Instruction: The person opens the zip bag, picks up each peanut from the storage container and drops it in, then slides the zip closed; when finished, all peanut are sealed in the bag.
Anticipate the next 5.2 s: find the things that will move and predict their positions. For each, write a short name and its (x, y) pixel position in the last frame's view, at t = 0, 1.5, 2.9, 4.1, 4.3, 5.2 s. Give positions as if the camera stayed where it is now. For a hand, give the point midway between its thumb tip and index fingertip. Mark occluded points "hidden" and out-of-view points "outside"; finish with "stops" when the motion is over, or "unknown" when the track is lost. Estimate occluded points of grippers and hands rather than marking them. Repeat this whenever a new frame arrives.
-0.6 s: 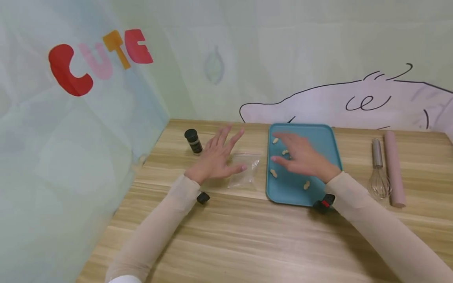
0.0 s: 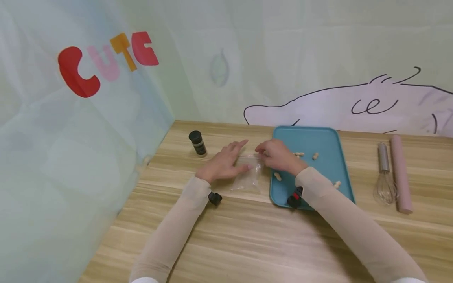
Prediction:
clear plastic zip bag: (247, 173) (246, 178) (257, 155) (260, 154) stops
peanut in shell: hidden hidden hidden (289, 155) (287, 152) (278, 138)
left hand: (240, 153) (239, 156) (253, 149) (257, 148) (256, 148) (259, 151)
right hand: (248, 153) (246, 158) (259, 148) (279, 153) (279, 150) (268, 139)

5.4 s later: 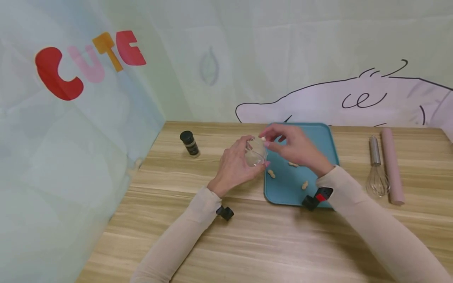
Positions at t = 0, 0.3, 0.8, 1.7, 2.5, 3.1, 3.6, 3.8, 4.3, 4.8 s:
peanut in shell: (273, 140) (273, 140) (273, 140) (271, 139) (264, 144) hidden hidden hidden hidden hidden
peanut in shell: (308, 151) (308, 151) (308, 151) (308, 151) (308, 151) (308, 151) (308, 151) (308, 151) (306, 151) (287, 144)
right hand: (254, 140) (253, 140) (265, 134) (262, 139) (255, 145) (265, 141) (291, 147) (297, 151) (295, 152) (276, 145)

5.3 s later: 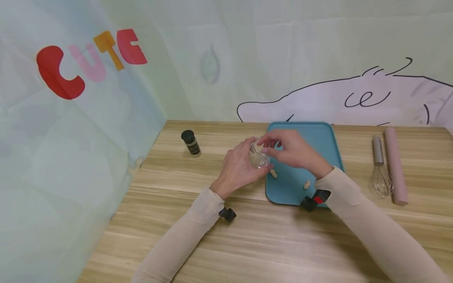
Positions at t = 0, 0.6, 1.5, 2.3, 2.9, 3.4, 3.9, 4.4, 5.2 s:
clear plastic zip bag: (258, 156) (253, 148) (249, 147) (253, 148) stops
peanut in shell: (273, 173) (273, 173) (273, 172) (261, 140) hidden hidden hidden hidden hidden
peanut in shell: (294, 146) (294, 146) (294, 146) (294, 146) (294, 146) (294, 146) (295, 146) (278, 137) (261, 139)
left hand: (255, 152) (249, 145) (246, 143) (248, 146) stops
right hand: (253, 147) (263, 151) (262, 171) (252, 139) (260, 133) (280, 142) (284, 146) (267, 137) (251, 139)

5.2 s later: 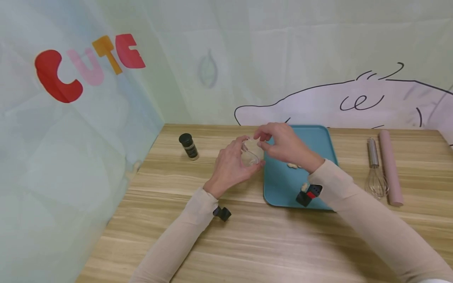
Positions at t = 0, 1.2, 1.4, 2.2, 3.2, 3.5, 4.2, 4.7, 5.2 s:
peanut in shell: hidden (287, 154) (282, 148) (253, 147) hidden hidden hidden hidden hidden
peanut in shell: (292, 166) (292, 166) (292, 166) (292, 166) (291, 165) (289, 163) (259, 146) hidden hidden
right hand: (248, 142) (274, 154) (270, 148) (245, 146) (279, 165) (278, 162) (250, 146) (253, 145) (280, 156)

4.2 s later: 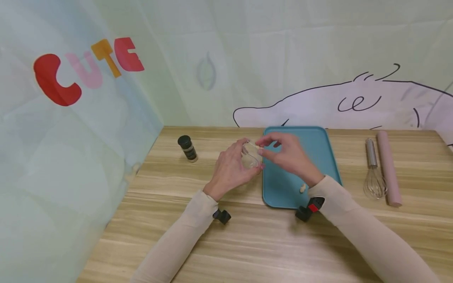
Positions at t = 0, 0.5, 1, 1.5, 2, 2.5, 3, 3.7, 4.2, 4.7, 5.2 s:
peanut in shell: hidden hidden hidden (299, 168) (297, 164) (275, 150) (257, 146) hidden hidden hidden hidden
peanut in shell: (303, 189) (303, 189) (303, 189) (303, 189) (303, 189) (303, 189) (303, 189) (303, 189) (301, 189) (297, 181) (267, 152)
right hand: (249, 148) (252, 147) (279, 157) (286, 163) (284, 158) (264, 144) (246, 140) (280, 165) (285, 183) (280, 174) (254, 145)

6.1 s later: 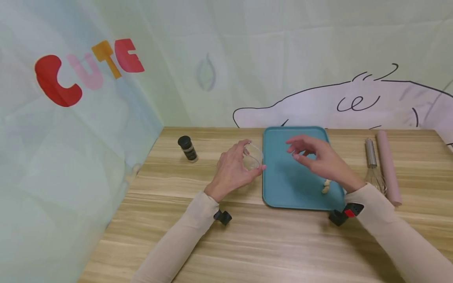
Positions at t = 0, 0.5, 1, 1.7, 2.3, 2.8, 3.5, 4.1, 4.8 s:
peanut in shell: (327, 182) (327, 182) (326, 181) (297, 159) (263, 150) hidden hidden hidden hidden
peanut in shell: (326, 189) (326, 189) (326, 189) (326, 189) (326, 189) (326, 189) (326, 189) (324, 189) (297, 172)
right hand: (279, 149) (313, 172) (313, 178) (284, 155) (252, 147) (258, 149) (306, 181) (314, 190) (286, 173)

